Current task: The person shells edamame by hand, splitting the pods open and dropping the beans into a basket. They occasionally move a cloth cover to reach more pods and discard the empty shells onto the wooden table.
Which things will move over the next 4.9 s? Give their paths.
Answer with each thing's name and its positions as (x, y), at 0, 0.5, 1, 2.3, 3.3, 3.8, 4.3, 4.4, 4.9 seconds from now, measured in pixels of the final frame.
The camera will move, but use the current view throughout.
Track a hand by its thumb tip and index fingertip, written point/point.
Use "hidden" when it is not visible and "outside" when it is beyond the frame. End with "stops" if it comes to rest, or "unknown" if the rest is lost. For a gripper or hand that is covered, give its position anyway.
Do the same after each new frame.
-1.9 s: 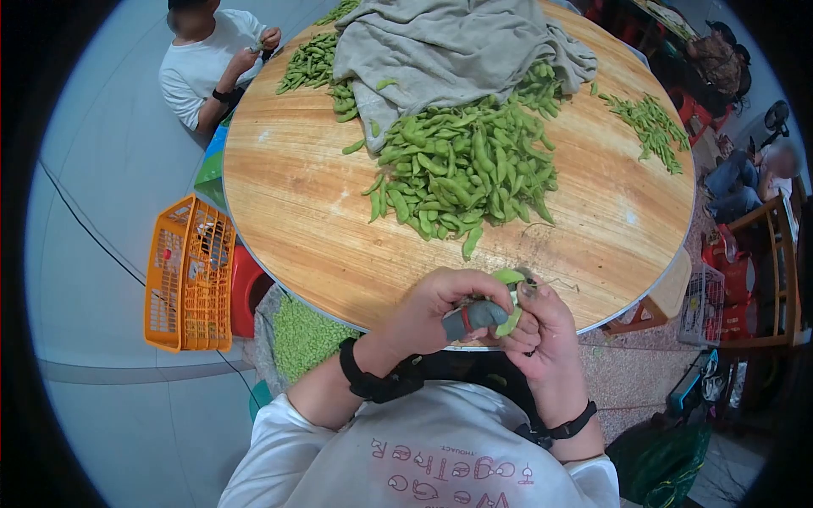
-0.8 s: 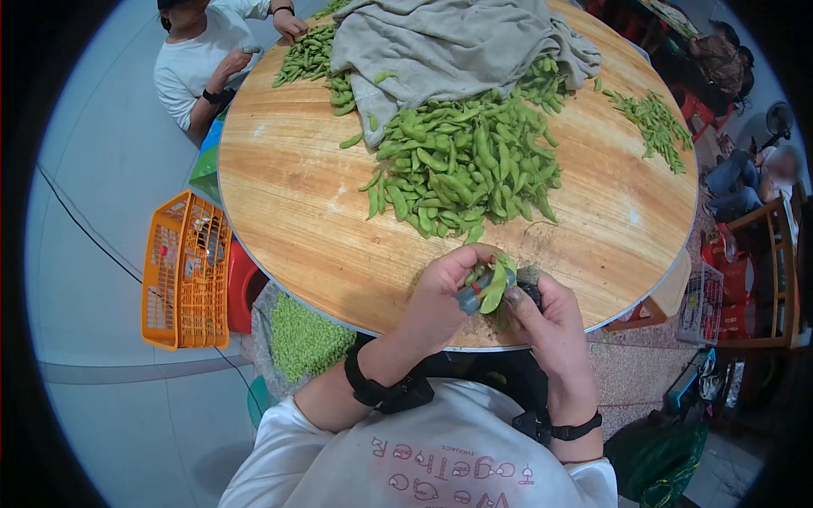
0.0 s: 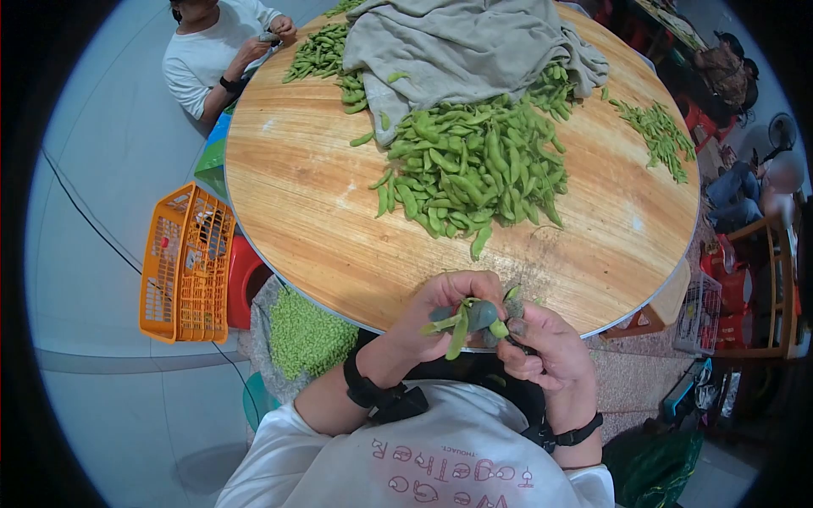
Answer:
green edamame pod: (460, 330) (484, 299) (501, 268) (521, 316) hidden hidden hidden hidden hidden
green edamame pod: (480, 241) (480, 241) (480, 241) (480, 241) (492, 285) (500, 283) (505, 310) (504, 305) (525, 358)
handful of shelled beans: (472, 286) (465, 294) (470, 282) hidden (447, 291) (450, 283) hidden hidden hidden
left hand: (486, 325)/(493, 314) (503, 308)/(497, 283) (490, 289)/(503, 272) (494, 325)/(511, 302) (478, 298)/(484, 271) (482, 279)/(485, 273) (489, 306)/(499, 298) (486, 308)/(498, 300) (482, 367)/(524, 351)
right hand: (515, 321)/(501, 323) (511, 309)/(516, 311) (510, 290)/(504, 285) (514, 286)/(511, 274) (496, 277)/(491, 285) (517, 299)/(501, 315) (514, 308)/(496, 307) (513, 305)/(494, 306) (556, 223)/(565, 214)

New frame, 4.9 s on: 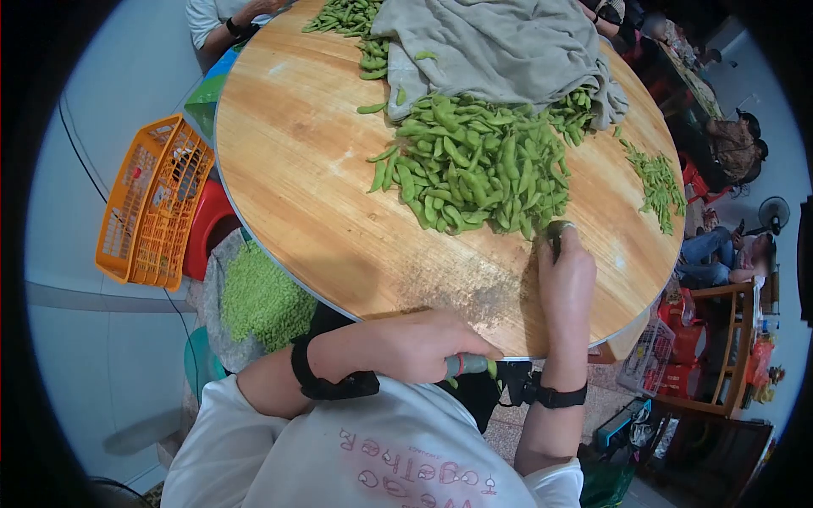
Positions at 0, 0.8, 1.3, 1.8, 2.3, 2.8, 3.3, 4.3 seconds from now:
green edamame pod: hidden (484, 280) (486, 274) (479, 280) (495, 317) (490, 329) (476, 292) hidden
handful of shelled beans: hidden (447, 274) (461, 287) (459, 288) (468, 289) (478, 291) (449, 262) (457, 285)
left hand: (451, 370)/(496, 362) (485, 285)/(490, 272) (496, 304)/(495, 295) (480, 302)/(485, 290) (489, 308)/(499, 290) (498, 314)/(504, 298) (463, 295)/(478, 264) (480, 302)/(483, 283)
right hand: (549, 242)/(559, 236) (512, 310)/(494, 314) (497, 311)/(490, 304) (498, 304)/(505, 306) (500, 325)/(499, 335) (502, 324)/(506, 329) (526, 265)/(531, 275) (505, 321)/(494, 338)

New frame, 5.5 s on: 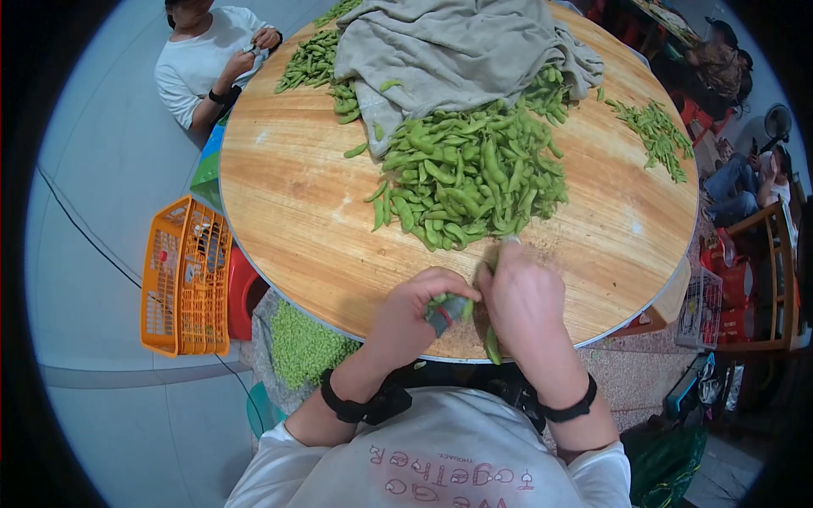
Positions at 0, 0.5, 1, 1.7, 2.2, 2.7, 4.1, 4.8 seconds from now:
green edamame pod: hidden (504, 310) (503, 312) (506, 291) (523, 326) (501, 354) stops
handful of shelled beans: (437, 302) (465, 298) (468, 298) (474, 297) hidden hidden hidden (461, 294)
left hand: (452, 305)/(468, 287) (493, 299)/(493, 282) (494, 301)/(492, 292) (509, 314)/(515, 280) (504, 321)/(527, 287) (474, 270)/(480, 262) (498, 322)/(497, 312) (475, 270)/(478, 259)
right hand: (482, 270)/(510, 270) (515, 310)/(509, 324) (515, 316)/(505, 328) (521, 311)/(515, 313) (522, 287)/(523, 270) (521, 331)/(521, 320) (512, 319)/(497, 328) (547, 223)/(558, 216)

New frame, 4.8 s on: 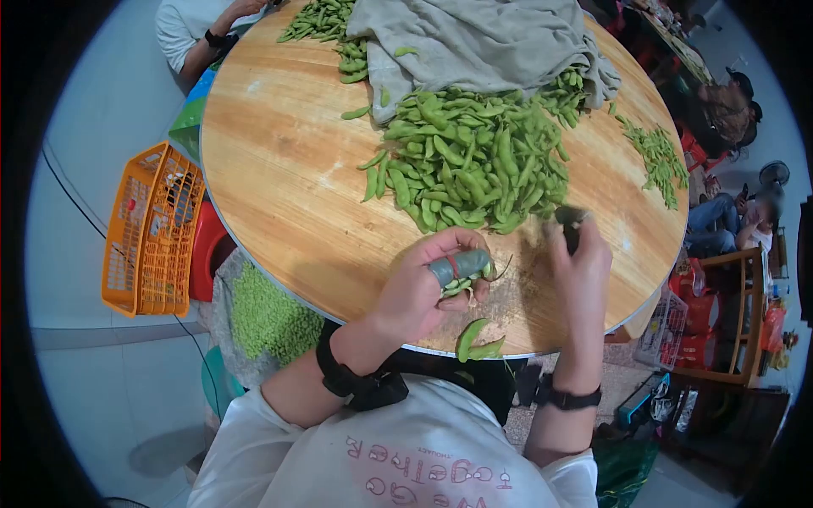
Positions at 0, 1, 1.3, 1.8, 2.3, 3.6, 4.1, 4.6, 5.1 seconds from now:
curved green edamame pod: (467, 337) (467, 337) (467, 337) (467, 337) (467, 337) hidden hidden (440, 363) hidden
green edamame pod: hidden (526, 271) (523, 305) (501, 296) (508, 304) (508, 327) (521, 332) hidden hidden
handful of shelled beans: (457, 286) (463, 280) (473, 295) (456, 295) (466, 296) (477, 308) (441, 294) (398, 276) (251, 286)
left hand: (477, 262)/(481, 251) (494, 296)/(508, 271) (504, 310)/(516, 291) (485, 297)/(485, 280) (498, 312)/(503, 297) (494, 328)/(507, 269) (488, 334)/(523, 321) (419, 276)/(427, 265) (257, 287)/(258, 280)
right hand: (552, 225)/(563, 220) (535, 276)/(525, 272) (538, 306)/(511, 303) (525, 312)/(501, 328) (514, 311)/(503, 319) (513, 292)/(519, 269) (525, 296)/(523, 282) (485, 376)/(489, 364) (514, 260)/(521, 250)

